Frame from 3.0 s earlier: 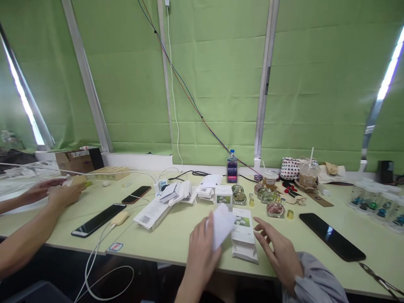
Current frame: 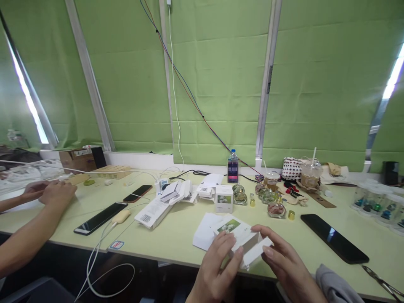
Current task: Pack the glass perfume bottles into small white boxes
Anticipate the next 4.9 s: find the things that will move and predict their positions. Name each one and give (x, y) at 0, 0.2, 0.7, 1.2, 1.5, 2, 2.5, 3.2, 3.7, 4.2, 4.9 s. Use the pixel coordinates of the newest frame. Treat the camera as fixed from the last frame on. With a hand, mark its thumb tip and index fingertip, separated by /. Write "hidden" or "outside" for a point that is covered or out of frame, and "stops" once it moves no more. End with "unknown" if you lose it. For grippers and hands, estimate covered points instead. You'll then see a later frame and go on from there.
white box with flower picture: (241, 239) (240, 235) (237, 235) (236, 235) (234, 239) (234, 239) (235, 240) (235, 236) (237, 233) (245, 223) (244, 234)
left hand: (232, 262)/(242, 253) (232, 266)/(243, 253) (239, 276)/(245, 269) (242, 271)/(247, 270) (248, 274)/(254, 277) (248, 278)/(256, 278) (251, 277)/(256, 279) (249, 276)/(258, 275) (247, 269)/(257, 266) (236, 259)/(245, 257) (235, 251)/(234, 243)
right hand: (265, 245)/(254, 230) (267, 238)/(255, 229) (264, 234)/(250, 225) (264, 238)/(251, 223) (263, 238)/(253, 219) (263, 239)/(252, 218) (263, 238)/(252, 218) (259, 241)/(248, 225) (259, 239)/(248, 224) (258, 233)/(247, 224) (250, 245)/(244, 225)

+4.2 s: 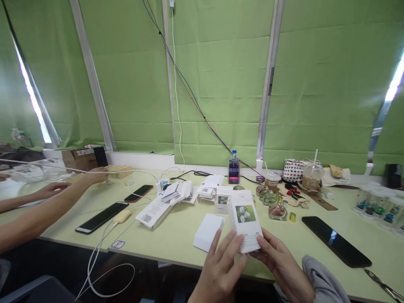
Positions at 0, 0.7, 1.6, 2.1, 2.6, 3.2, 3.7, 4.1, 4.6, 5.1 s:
white box with flower picture: (246, 224) (245, 236) (245, 238) (243, 239) (242, 238) (243, 236) (241, 234) (242, 237) (244, 232) (246, 218)
white cardboard insert: (208, 231) (208, 231) (208, 231) (208, 231) (208, 231) (208, 231) (208, 231) (208, 231) (210, 228) (202, 217)
left hand: (237, 261)/(246, 259) (236, 252)/(235, 244) (231, 252)/(236, 226) (232, 245)/(230, 221) (232, 247)/(229, 223) (235, 246)/(231, 220) (230, 247)/(229, 213) (230, 247)/(235, 216) (217, 234)/(202, 208) (212, 229)/(199, 207)
right hand: (259, 234)/(248, 226) (251, 246)/(245, 226) (255, 241)/(252, 219) (251, 240)/(256, 216) (250, 241)/(252, 219) (251, 240)/(255, 218) (253, 242)/(253, 220) (254, 235)/(248, 220) (258, 234)/(252, 218) (260, 241)/(257, 221)

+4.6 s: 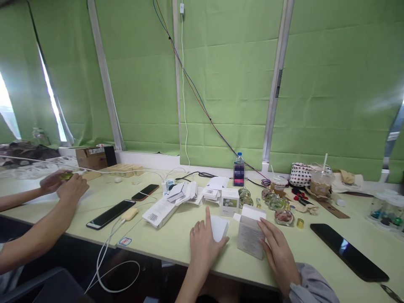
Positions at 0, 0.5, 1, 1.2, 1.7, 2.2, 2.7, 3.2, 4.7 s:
white cardboard insert: (218, 229) (210, 219) (250, 248) (249, 245) (246, 246) (250, 251) (249, 252) (248, 251) (236, 253)
left hand: (222, 236)/(208, 209) (218, 230)/(205, 208) (237, 261)/(235, 237) (243, 267)/(236, 239) (241, 257)/(227, 224) (234, 253)/(233, 225) (234, 252)/(233, 224) (247, 270)/(235, 230) (226, 251)/(242, 242)
right hand: (264, 239)/(258, 222) (266, 246)/(264, 225) (261, 267)/(271, 235) (263, 263)/(265, 246) (263, 261)/(254, 257) (268, 260)/(255, 250) (263, 260)/(256, 244) (261, 262)/(256, 244) (256, 280)/(255, 273)

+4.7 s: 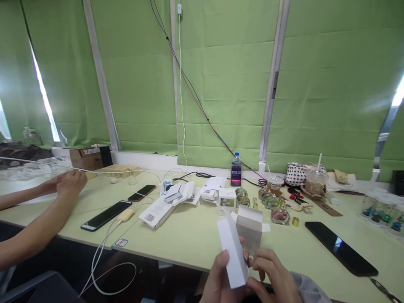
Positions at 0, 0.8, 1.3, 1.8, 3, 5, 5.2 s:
white cardboard insert: (233, 251) (246, 254) (247, 257) (250, 259) (254, 210) (249, 224) (250, 225)
left hand: (223, 249)/(238, 241) (241, 268)/(235, 234) (240, 263)/(240, 238) (247, 269)/(243, 241) (255, 241)/(231, 210) (253, 245)/(237, 216) (253, 246)/(238, 218)
right hand: (252, 277)/(251, 270) (255, 274)/(249, 252) (254, 267)/(251, 255) (257, 267)/(258, 260) (268, 206)/(263, 207) (253, 223)/(242, 222) (253, 218)/(248, 222)

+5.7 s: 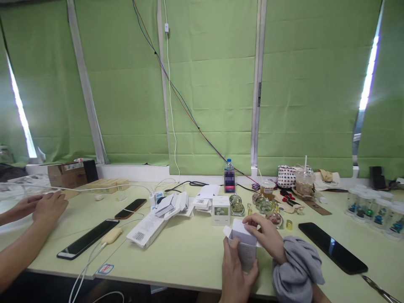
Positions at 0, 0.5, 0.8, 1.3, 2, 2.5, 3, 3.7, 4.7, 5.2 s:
white box with flower picture: (245, 251) (247, 249) (247, 249) (241, 247) (219, 241) (214, 242) (223, 244) (228, 238) stops
white cardboard insert: (243, 232) (246, 236) (245, 236) (241, 228) hidden hidden hidden (227, 228) (227, 223) (227, 223)
pink glass perfume bottle: (274, 220) (274, 220) (274, 220) (274, 220) (274, 220) (274, 220) (274, 220) hidden (265, 218) (265, 218)
left hand: (249, 259)/(239, 241) (249, 261)/(239, 234) (250, 260)/(235, 231) (245, 251)/(230, 222) (208, 232)/(230, 232) (202, 236)/(222, 231) (213, 239)/(224, 223) (231, 249)/(223, 232) (229, 248)/(222, 225) (229, 249)/(222, 225)
right hand: (247, 225)/(244, 224) (245, 228)/(246, 228) (243, 229)/(245, 229) (249, 217)/(247, 225) (248, 225)/(242, 226) (247, 237)/(246, 246) (249, 261)/(251, 267) unknown

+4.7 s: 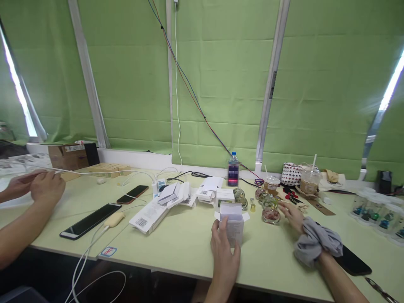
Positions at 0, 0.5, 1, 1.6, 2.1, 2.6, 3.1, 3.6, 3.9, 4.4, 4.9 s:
white box with flower picture: (232, 229) (233, 229) (231, 229) (226, 225) stops
white cardboard insert: (232, 216) (232, 216) (230, 216) (226, 216) (221, 215) (221, 214) (221, 215) (224, 213) stops
pale green glass perfume bottle: (270, 202) (277, 201) (288, 199) (252, 230) stops
small silver spray cap: hidden hidden hidden hidden hidden (288, 206) (274, 233) (279, 237) (283, 240) hidden hidden
left hand: (232, 241)/(226, 218) (232, 241)/(226, 218) (231, 239)/(223, 218) (231, 231)/(221, 218) (227, 228)/(212, 212) (228, 228)/(212, 212) (226, 227)/(212, 214) (255, 258)/(261, 248) (274, 271)/(278, 262) (287, 280)/(288, 269) (280, 278)/(286, 278)

